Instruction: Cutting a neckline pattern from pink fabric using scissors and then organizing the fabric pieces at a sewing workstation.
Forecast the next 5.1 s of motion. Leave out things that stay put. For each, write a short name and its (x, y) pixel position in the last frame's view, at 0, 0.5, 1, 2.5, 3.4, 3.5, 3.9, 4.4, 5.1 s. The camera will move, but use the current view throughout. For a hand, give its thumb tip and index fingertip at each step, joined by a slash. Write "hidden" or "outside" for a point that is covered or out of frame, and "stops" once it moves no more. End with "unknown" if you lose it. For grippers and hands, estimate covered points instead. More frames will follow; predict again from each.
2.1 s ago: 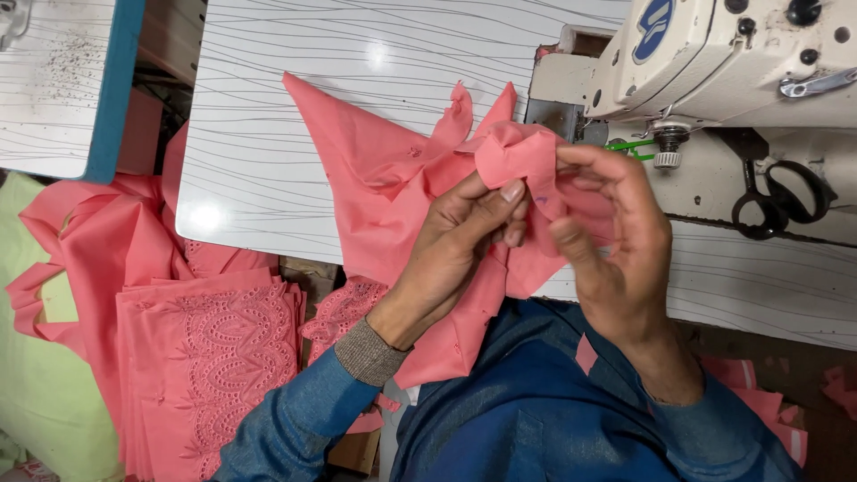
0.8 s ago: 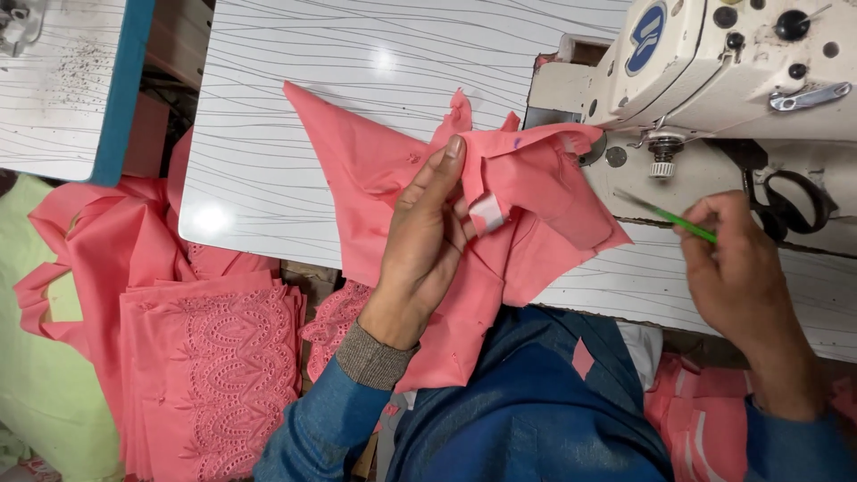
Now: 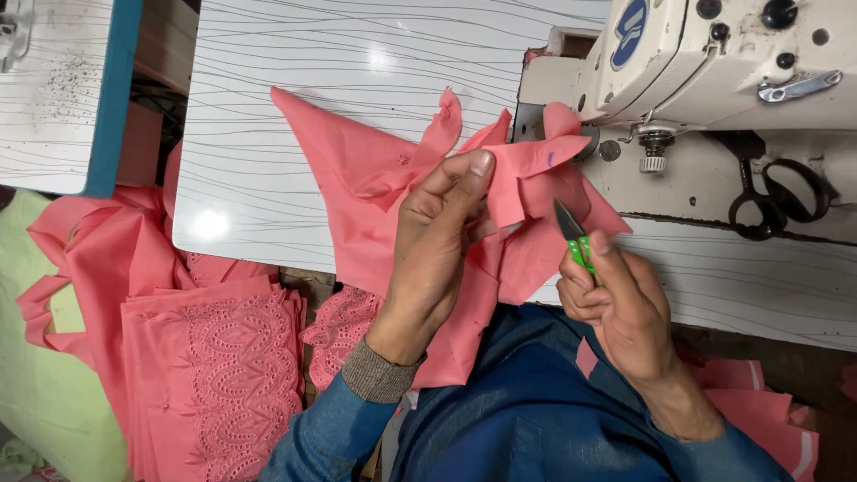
pink fabric garment piece: (455, 221) (446, 209) (449, 217) (454, 223) (458, 214) (458, 213) (455, 212) (463, 247) (470, 252)
green-handled thread snips: (576, 241) (566, 249) (585, 275) (604, 285) (595, 287) (598, 286) (595, 289) (669, 258) (704, 234)
left hand: (480, 168)/(495, 160) (528, 215)/(528, 190) (554, 251)/(554, 236) (564, 274)/(568, 254) (552, 250)/(552, 232) (551, 252)/(555, 239) (556, 263)/(558, 250) (519, 225)/(501, 224) (539, 249)/(520, 158)
right hand: (595, 234)/(598, 294) (584, 231)/(589, 295) (602, 248)/(607, 310) (620, 263)/(634, 324) (610, 258)/(642, 318) (615, 262)/(641, 317) (611, 266)/(620, 320) (714, 238)/(675, 302) (565, 222)/(635, 256)

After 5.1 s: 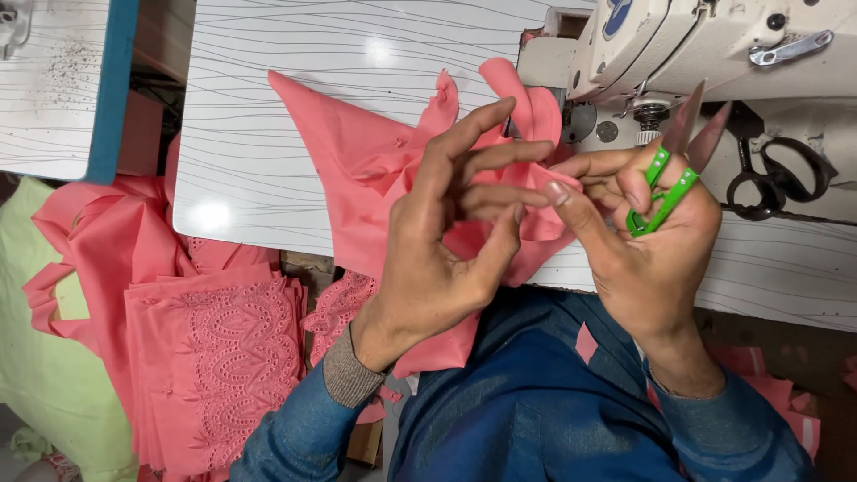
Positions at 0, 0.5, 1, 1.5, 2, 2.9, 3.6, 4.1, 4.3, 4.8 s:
green-handled thread snips: (674, 166) (704, 163) (718, 159) (721, 176) (719, 170) (705, 166) (714, 178) (721, 166) (700, 196) (708, 154)
left hand: (523, 209)/(501, 114) (553, 204)/(549, 197) (553, 207)/(524, 178) (552, 208)/(529, 171) (549, 211)/(534, 184) (533, 204)/(518, 178) (535, 204)/(519, 183) (527, 201)/(511, 175) (534, 200)/(517, 182) (533, 196)/(521, 206)
right hand: (550, 185)/(620, 215) (570, 205)/(635, 230) (558, 204)/(649, 219) (543, 195)/(653, 217) (541, 208)/(627, 210) (550, 216)/(637, 216) (553, 202)/(646, 224) (596, 180)/(653, 214) (539, 212)/(647, 238) (591, 179)/(656, 210)

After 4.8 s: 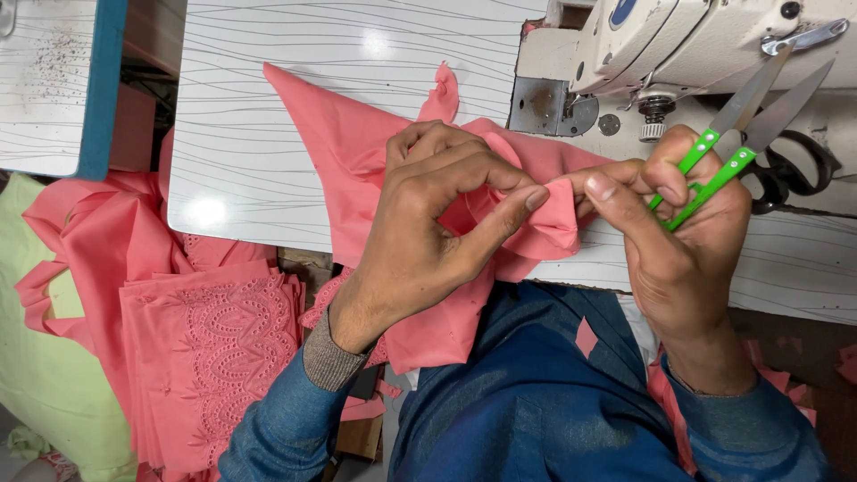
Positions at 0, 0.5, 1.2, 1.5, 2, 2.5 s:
pink fabric garment piece: (455, 214) (476, 208) (494, 225) (518, 213) (479, 205) hidden
green-handled thread snips: (720, 150) (704, 167) (727, 143) (773, 170) (775, 191) (775, 191)
large black scissors: (770, 153) (770, 153) (770, 153) (818, 158) (832, 207) (832, 207)
left hand: (538, 193)/(525, 203) (549, 220)/(518, 176) (479, 157)/(501, 143) (496, 190)/(520, 168) (351, 142)/(324, 124) unknown
right hand: (596, 175)/(662, 207) (604, 185)/(650, 212) (703, 146)/(745, 131) (745, 173)/(788, 169) (606, 246)/(618, 223) outside/(787, 137)

